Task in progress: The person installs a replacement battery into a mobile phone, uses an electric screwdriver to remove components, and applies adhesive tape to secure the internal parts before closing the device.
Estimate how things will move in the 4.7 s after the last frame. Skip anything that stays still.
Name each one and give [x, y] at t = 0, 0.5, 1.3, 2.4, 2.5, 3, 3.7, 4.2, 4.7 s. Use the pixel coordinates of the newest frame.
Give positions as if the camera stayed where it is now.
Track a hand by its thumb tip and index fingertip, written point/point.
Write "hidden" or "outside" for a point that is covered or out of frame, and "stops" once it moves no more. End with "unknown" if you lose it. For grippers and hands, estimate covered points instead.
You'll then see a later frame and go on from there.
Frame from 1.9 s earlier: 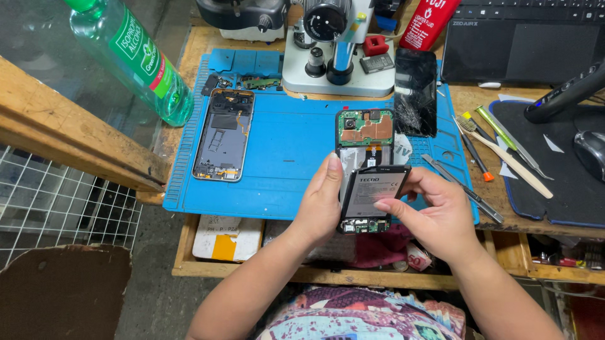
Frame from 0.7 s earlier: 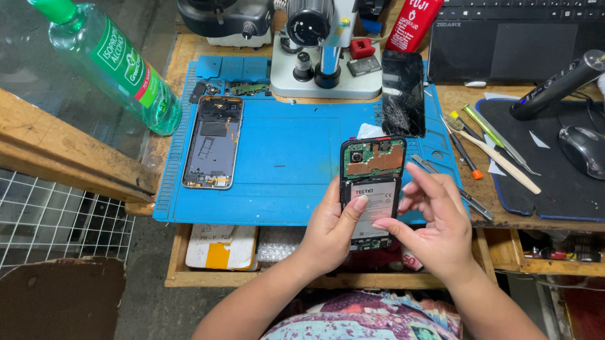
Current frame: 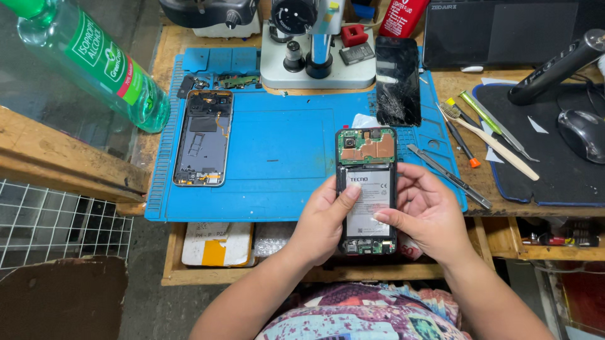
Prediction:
opened black phone with exposed green circuit board: [368, 191] [368, 193] [390, 214] [375, 212] [368, 212] [379, 228] [380, 239] [379, 245] [379, 245]
Tecno battery with grey label: [368, 203] [368, 206] [386, 231] [371, 230] [362, 230] hidden hidden hidden hidden
left hand: [354, 186]/[370, 176] [352, 188]/[370, 180] [373, 222]/[390, 207] [374, 221]/[367, 193] [378, 222]/[368, 193] [383, 239]/[370, 220] [382, 240]/[371, 227] [382, 240]/[374, 232] [383, 241]/[374, 233]
right hand: [382, 216]/[389, 169] [386, 222]/[394, 174] [419, 211]/[417, 185] [405, 217]/[404, 193] [395, 224]/[396, 201] [402, 235]/[404, 212] [404, 243]/[407, 215] [402, 245]/[408, 220] [405, 242]/[403, 222]

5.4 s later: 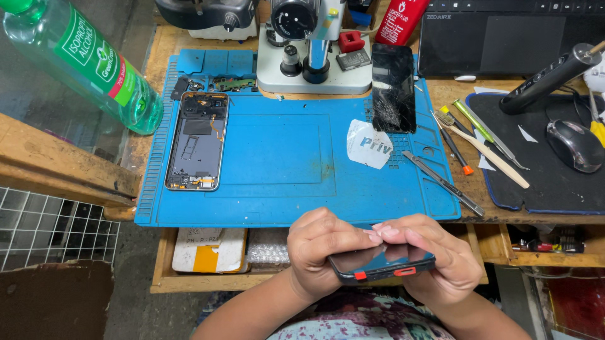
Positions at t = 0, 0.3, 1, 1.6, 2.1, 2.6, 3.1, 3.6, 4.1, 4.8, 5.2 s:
opened black phone with exposed green circuit board: [378, 254] [377, 260] [374, 262] [377, 257] [368, 205] [361, 173] [370, 195] [375, 211] [375, 211] [372, 221] [372, 222]
left hand: [380, 248]/[372, 240] [380, 252]/[372, 244] [380, 258]/[374, 249] [380, 253]/[373, 244] [377, 218]/[360, 200] [370, 184]/[355, 158] [378, 203]/[364, 183] [385, 218]/[371, 199] [385, 221]/[371, 202] [381, 230]/[370, 215] [380, 230]/[371, 214]
right hand: [389, 259]/[403, 229] [388, 261]/[402, 233] [382, 276]/[407, 239] [392, 266]/[403, 236] [389, 209]/[399, 198] [384, 181]/[388, 162] [391, 197]/[396, 182] [395, 213]/[397, 193] [395, 206]/[398, 193] [390, 238]/[402, 206] [397, 231]/[402, 205]

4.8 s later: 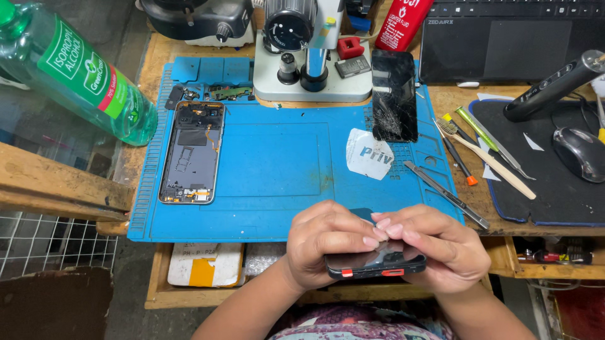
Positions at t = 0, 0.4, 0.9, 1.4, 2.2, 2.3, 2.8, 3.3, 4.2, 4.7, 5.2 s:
opened black phone with exposed green circuit board: [371, 247] [371, 247] [372, 246] [372, 246] [373, 245] [374, 243] [372, 230] [352, 195] [359, 201] [358, 204] [345, 194]
Tecno battery with grey label: hidden hidden hidden hidden hidden hidden hidden [352, 214] [362, 210] [362, 212] [349, 201]
left hand: [380, 257]/[369, 243] [379, 256]/[369, 241] [383, 251]/[371, 242] [383, 252]/[372, 243] [383, 251]/[372, 239] [383, 251]/[372, 238] [383, 236]/[366, 218] [360, 201]/[349, 171] [336, 190]/[350, 195] [336, 188]/[347, 193] [322, 180]/[336, 185]
right hand: [390, 264]/[402, 233] [397, 256]/[403, 231] [396, 248]/[407, 232] [396, 242]/[406, 235] [392, 246]/[406, 230] [394, 243]/[405, 230] [394, 219]/[402, 211] [386, 197]/[391, 176] [376, 191]/[370, 190] [375, 190]/[365, 189] [375, 213]/[359, 200]

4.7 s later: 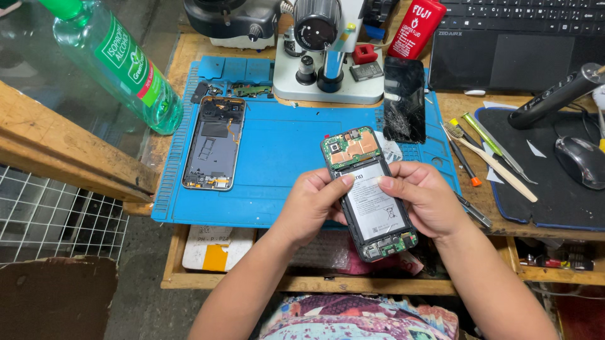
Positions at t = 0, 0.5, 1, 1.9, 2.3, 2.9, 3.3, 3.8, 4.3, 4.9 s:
opened black phone with exposed green circuit board: [369, 194] [357, 183] [356, 185] [374, 213] [378, 214] [373, 210] [370, 213] [364, 206] [365, 195] [365, 194]
Tecno battery with grey label: [372, 201] [361, 190] [360, 190] [379, 205] [384, 211] [375, 206] [370, 204] hidden hidden hidden
left hand: [349, 177]/[359, 183] [337, 169]/[349, 175] [337, 176]/[350, 183] [345, 221]/[355, 205] [342, 222]/[353, 194] [333, 224]/[344, 210] [339, 222]/[346, 206] [338, 212]/[350, 196] [342, 204]/[349, 190] [344, 204]/[350, 188]
right hand: [386, 182]/[376, 180] [385, 202]/[370, 191] [369, 225]/[364, 192] [402, 224]/[390, 208] [392, 238]/[390, 224] [395, 228]/[385, 213] [395, 226]/[383, 209] [389, 214]/[379, 200] [378, 196]/[374, 191] [369, 194]/[370, 186]

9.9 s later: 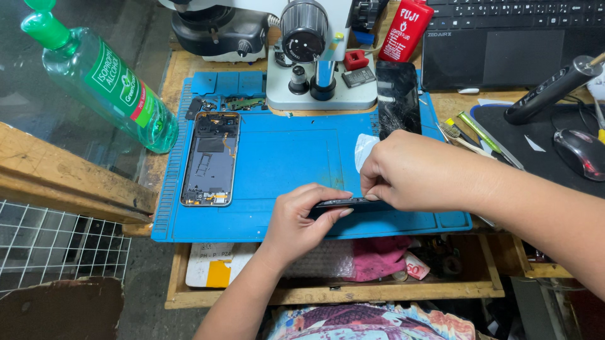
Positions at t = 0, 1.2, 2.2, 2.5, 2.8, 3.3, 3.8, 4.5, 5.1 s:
opened black phone with exposed green circuit board: [362, 203] [376, 217] [373, 219] [377, 215] [356, 207] [351, 234] [374, 265] stops
Tecno battery with grey label: hidden [382, 214] [379, 216] [385, 213] [371, 207] [356, 246] [375, 279] [381, 283] [378, 279]
left hand: [346, 213]/[347, 195] [340, 237]/[340, 232] [344, 242]/[346, 241] [352, 240]/[335, 216] [382, 270]/[367, 181] [351, 229]/[376, 212] [371, 246]/[403, 243] [373, 249]/[404, 253] [374, 272]/[402, 249]
right hand: [372, 197]/[365, 192] [396, 230]/[384, 209] [396, 231]/[383, 210] [401, 222]/[387, 206] [371, 240]/[363, 211] [371, 257]/[374, 224] [388, 242]/[400, 206] [386, 253]/[392, 214] [381, 240]/[377, 207]

